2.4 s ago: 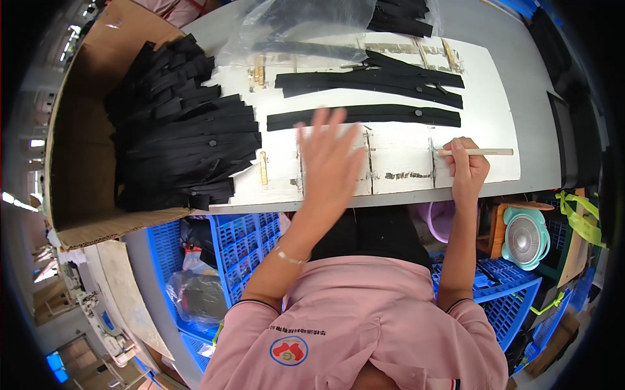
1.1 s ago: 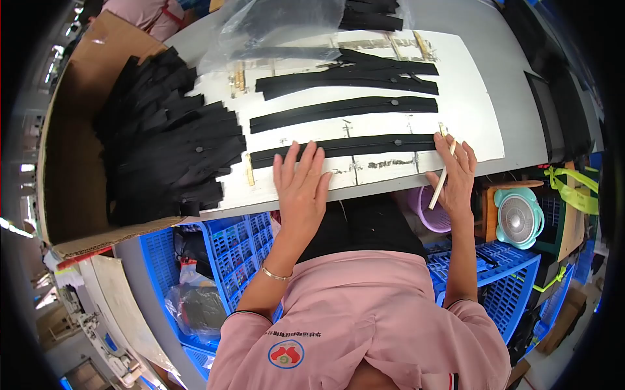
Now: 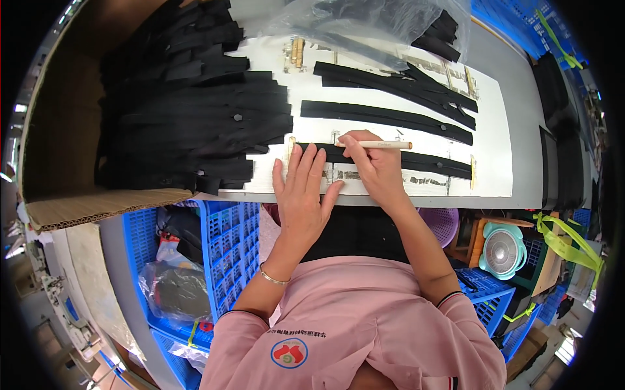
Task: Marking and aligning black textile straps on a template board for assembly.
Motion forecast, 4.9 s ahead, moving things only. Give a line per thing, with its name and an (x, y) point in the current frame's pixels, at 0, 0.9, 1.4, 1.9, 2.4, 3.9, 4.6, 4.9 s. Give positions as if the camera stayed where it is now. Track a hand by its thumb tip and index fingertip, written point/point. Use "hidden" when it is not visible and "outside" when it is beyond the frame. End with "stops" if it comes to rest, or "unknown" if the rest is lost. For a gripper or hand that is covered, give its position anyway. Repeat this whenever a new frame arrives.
white marking pencil: (375, 144) (372, 148) (432, 149) (427, 157) (424, 157) (462, 165) (456, 161) (475, 168)
left hand: (337, 184)/(322, 153) (338, 184)/(326, 154) (328, 180)/(320, 151) (388, 169)/(389, 156) (388, 167)/(390, 159) (431, 172)/(434, 166) (431, 171)/(434, 161) (417, 176)/(418, 151)
right hand: (346, 141)/(342, 142) (348, 151)/(343, 157) (410, 141)/(400, 145) (406, 149)/(399, 153) (405, 148)/(400, 153) (451, 157)/(443, 161) (445, 159)/(438, 165) (464, 159)/(453, 163)

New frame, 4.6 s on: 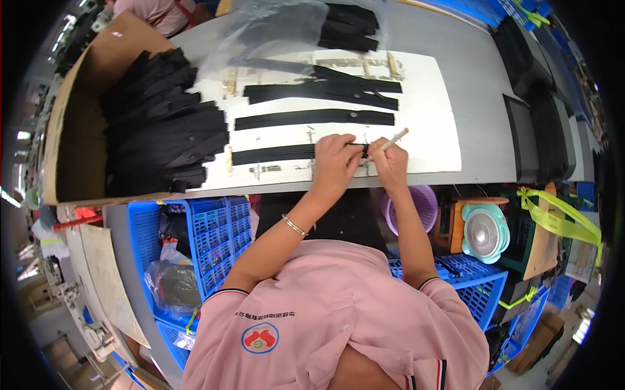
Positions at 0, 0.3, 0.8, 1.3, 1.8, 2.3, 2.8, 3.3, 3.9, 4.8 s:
white marking pencil: (388, 144) (409, 148) (409, 151) (408, 152) (366, 186) (400, 188) (333, 156) (297, 151) (295, 156) (349, 151)
black zipper strap: (312, 151) (317, 145) (319, 99) stops
black zipper strap: hidden hidden hidden (197, 140) (287, 159) (320, 158) (315, 155) stops
left hand: (358, 157)/(359, 148) (345, 164)/(342, 141) (293, 137)/(290, 116) (256, 142)/(255, 142) (331, 174)/(331, 149) (276, 185)/(260, 159) (278, 183)/(262, 157) (280, 182)/(260, 156) (281, 183)/(259, 156) (296, 185)/(275, 154)
right hand: (373, 145)/(371, 151) (394, 141)/(385, 147) (394, 141)/(385, 147) (390, 139)/(382, 140) (362, 176)/(366, 154) (396, 175)/(400, 156) (313, 150)/(307, 148) (276, 149)/(275, 151) (273, 158)/(275, 163) (329, 145)/(325, 150)

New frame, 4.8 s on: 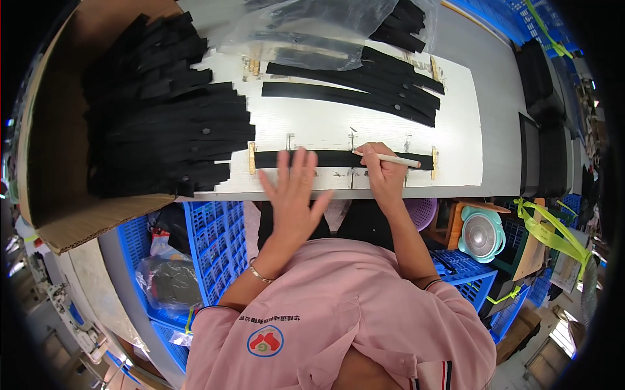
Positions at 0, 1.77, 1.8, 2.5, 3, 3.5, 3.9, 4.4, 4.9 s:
white marking pencil: (387, 158) (427, 160) (427, 160) (436, 163) (446, 165) (445, 162) (442, 164) (406, 196) (425, 196)
black zipper strap: (346, 159) (346, 159) (346, 159) (346, 156) (349, 103) (352, 108) stops
black zipper strap: hidden hidden hidden hidden hidden hidden (224, 138) (324, 158) (347, 156)
left hand: (325, 188)/(305, 153) (391, 166)/(393, 158) (391, 166)/(393, 158) (388, 170)/(392, 150) (383, 126)/(377, 99) (229, 144)/(234, 127) (290, 147)/(292, 135) (361, 189)/(357, 153) (297, 183)/(276, 152)
right hand: (366, 149)/(359, 152) (411, 150)/(404, 154) (410, 150)/(403, 154) (418, 158)/(410, 166) (432, 153)/(420, 159) (429, 150)/(418, 156) (426, 147)/(416, 145) (397, 184)/(408, 164) (423, 180)/(431, 163)

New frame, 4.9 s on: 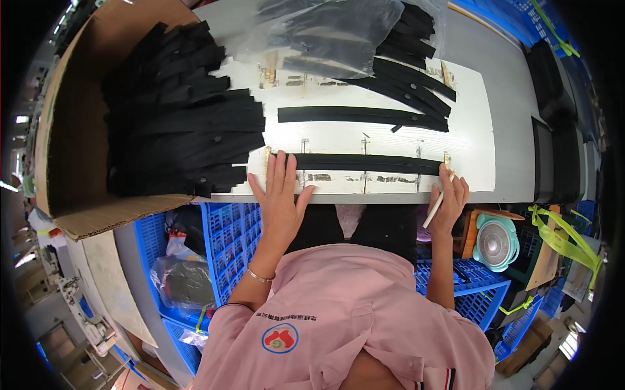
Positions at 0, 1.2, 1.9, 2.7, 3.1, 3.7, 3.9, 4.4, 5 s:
white marking pencil: (437, 202) (343, 159) (404, 164) (396, 166) (395, 168) (453, 169) (446, 170) (440, 172) (439, 171)
left hand: (311, 188)/(290, 157) (317, 188)/(297, 157) (314, 188)/(294, 158) (357, 172)/(358, 161) (356, 170)/(357, 163) (355, 170)/(357, 162) (386, 171)/(388, 162) (406, 172)/(408, 164) (404, 170)/(407, 162)
right hand: (435, 185)/(443, 169) (316, 159)/(316, 161) (378, 153)/(370, 158) (373, 154)/(372, 159) (372, 160)/(372, 169) (435, 158)/(426, 161) (429, 160)/(421, 162) (423, 161)/(417, 163) (422, 164)/(418, 171)

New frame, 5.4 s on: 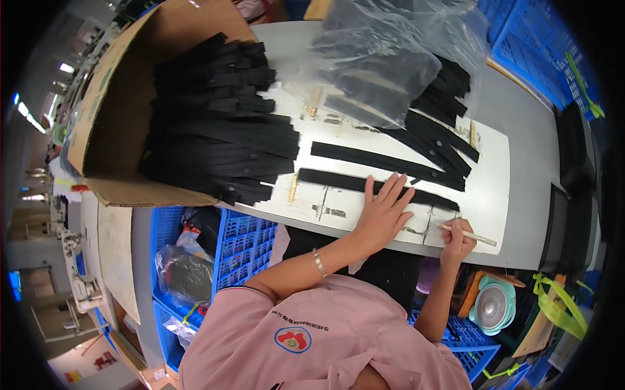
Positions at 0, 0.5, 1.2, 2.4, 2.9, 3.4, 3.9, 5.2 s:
white marking pencil: (467, 234) (470, 230) (437, 246) (399, 220) (363, 200) (360, 203) (394, 216) (407, 218)
black zipper strap: (381, 188) (387, 164) stops
black zipper strap: hidden hidden (338, 189) (379, 206) stops
left hand: (410, 213)/(411, 190) (309, 165)/(318, 146) (391, 219)/(394, 201) (332, 222)/(317, 189) (335, 223)/(319, 189) (334, 223)/(318, 189) (330, 221)/(316, 190) (369, 236)/(370, 207)
right hand: (455, 222)/(446, 225) (458, 215)/(449, 220) (426, 223)/(431, 209) (381, 207)/(375, 199) (341, 192)/(338, 189) (336, 199)/(335, 201) (366, 206)/(360, 208) (389, 211)/(386, 219)

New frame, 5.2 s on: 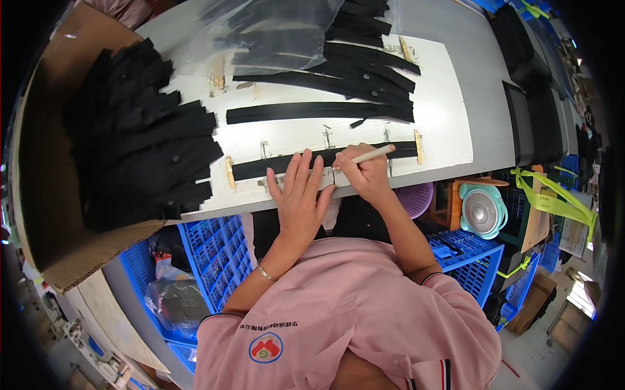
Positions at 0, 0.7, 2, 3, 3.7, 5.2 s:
white marking pencil: (364, 157) (417, 146) (425, 149) (424, 130) (386, 181) (313, 155)
black zipper strap: (321, 109) (321, 109) (309, 74) hidden hidden hidden
black zipper strap: (326, 158) (329, 159) (310, 76) stops
black zipper strap: hidden hidden hidden (155, 138) (307, 152) (324, 158)
left hand: (331, 190)/(319, 160) (372, 167)/(372, 153) (358, 77)/(357, 48) (224, 114)/(222, 116) (339, 156)/(340, 140) (284, 188)/(265, 165)
right hand: (341, 156)/(341, 166) (398, 138)/(389, 143) (406, 140)/(397, 150) (410, 123)/(401, 131) (380, 165)/(389, 147) (284, 155)/(280, 154)

